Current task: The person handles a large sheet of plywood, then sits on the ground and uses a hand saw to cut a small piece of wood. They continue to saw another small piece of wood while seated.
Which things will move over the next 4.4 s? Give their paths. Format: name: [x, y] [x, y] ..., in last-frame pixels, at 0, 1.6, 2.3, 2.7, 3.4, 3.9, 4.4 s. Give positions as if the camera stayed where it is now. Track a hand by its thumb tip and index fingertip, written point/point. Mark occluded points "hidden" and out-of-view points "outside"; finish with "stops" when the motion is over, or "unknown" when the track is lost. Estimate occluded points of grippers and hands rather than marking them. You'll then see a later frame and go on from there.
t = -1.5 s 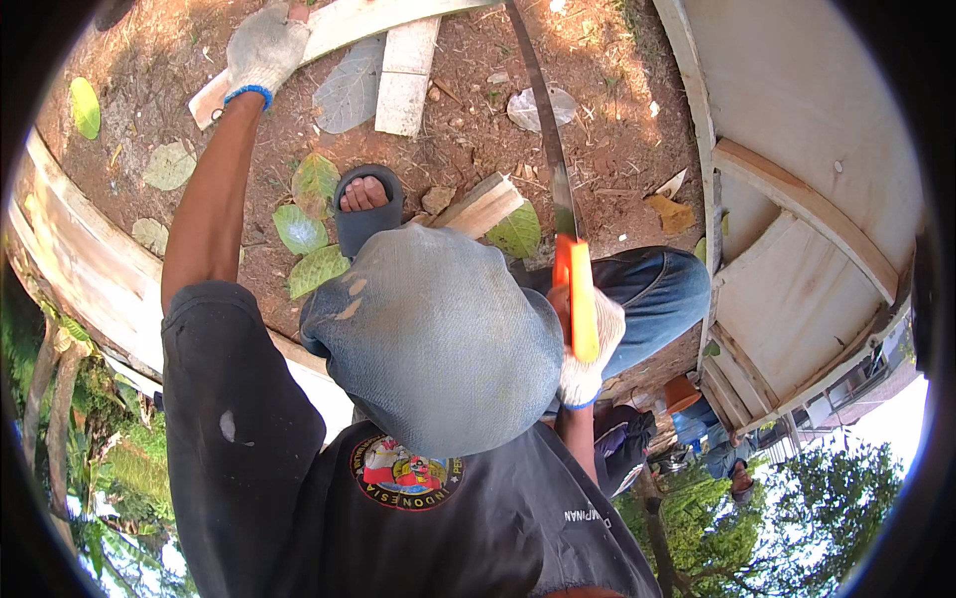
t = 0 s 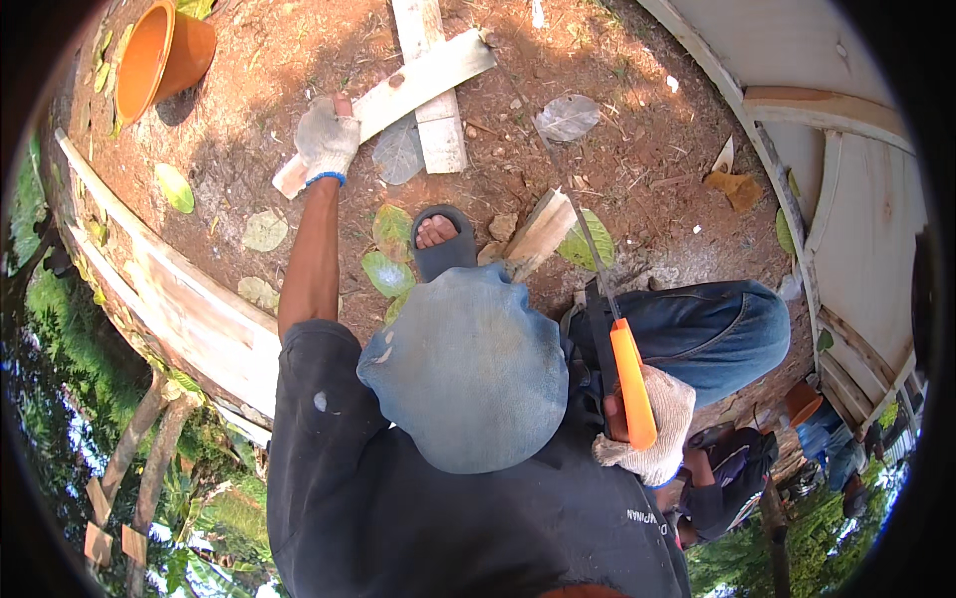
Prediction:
hand saw with orange handle: [592, 254] [547, 242] [520, 216] [548, 216] [547, 221] [545, 223] [550, 234]
short pale wooden plank: [388, 102] [389, 142] [472, 109] [399, 130] [417, 122] [421, 135] [413, 135]
left hand: [345, 94]/[336, 108] [459, 136]/[434, 100] [471, 137]/[466, 100] [331, 146]/[335, 108] [481, 126]/[455, 72] [482, 135]/[457, 88] [485, 133]/[458, 89]
right hand: [589, 418]/[617, 392] [514, 410]/[560, 377] [447, 351]/[494, 341] [481, 348]/[521, 325] [509, 354]/[541, 336] [523, 355]/[547, 344] [530, 381]/[543, 364]

